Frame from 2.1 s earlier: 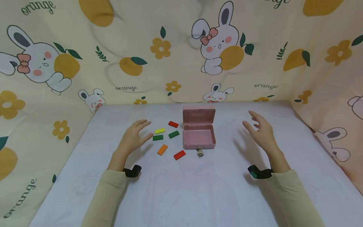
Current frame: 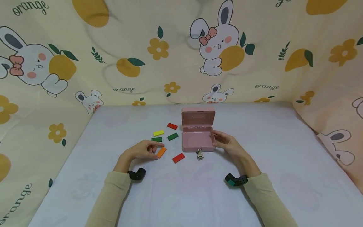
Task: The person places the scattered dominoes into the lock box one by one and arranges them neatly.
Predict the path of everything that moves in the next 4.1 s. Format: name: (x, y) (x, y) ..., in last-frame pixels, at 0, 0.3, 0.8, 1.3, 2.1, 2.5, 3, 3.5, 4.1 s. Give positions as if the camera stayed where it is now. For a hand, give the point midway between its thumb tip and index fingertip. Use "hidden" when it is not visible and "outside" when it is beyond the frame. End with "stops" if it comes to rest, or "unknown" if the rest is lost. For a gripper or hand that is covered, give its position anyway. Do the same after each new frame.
orange domino: (162, 152) (162, 152) (163, 151) (166, 146) (173, 143) (179, 142) (186, 140) (194, 138) (201, 138)
left hand: (164, 152) (165, 153) (166, 151) (170, 147) (177, 143) (182, 143) (190, 141) (197, 139) (204, 139)

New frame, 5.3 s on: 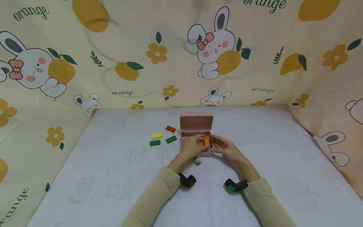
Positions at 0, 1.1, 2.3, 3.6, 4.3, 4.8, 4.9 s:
left hand: (210, 141) (211, 143) (208, 142) (194, 149) (187, 151) (182, 156) (181, 158)

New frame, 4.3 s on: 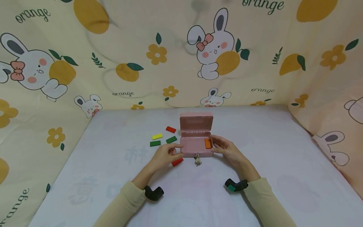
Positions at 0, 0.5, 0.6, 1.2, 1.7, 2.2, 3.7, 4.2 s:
left hand: (187, 151) (182, 156) (181, 158) (181, 162) (180, 162) (177, 164) (180, 164) (180, 164)

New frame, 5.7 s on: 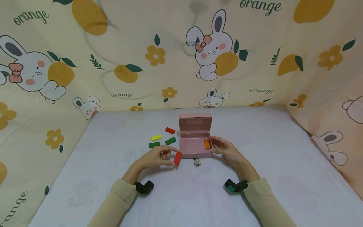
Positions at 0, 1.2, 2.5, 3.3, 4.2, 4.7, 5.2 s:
red domino: (178, 158) (187, 148) (197, 142) (202, 143) stops
left hand: (180, 159) (189, 148) (200, 142) (205, 143) stops

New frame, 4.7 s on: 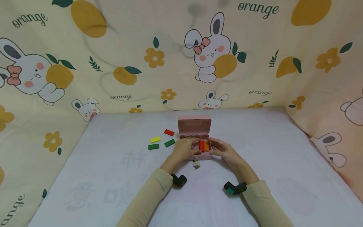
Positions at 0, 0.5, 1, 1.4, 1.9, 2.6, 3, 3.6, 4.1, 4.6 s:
left hand: (204, 146) (204, 146) (204, 147) (204, 146) (203, 144) (197, 143) (191, 141) (182, 137) (177, 135) (174, 134)

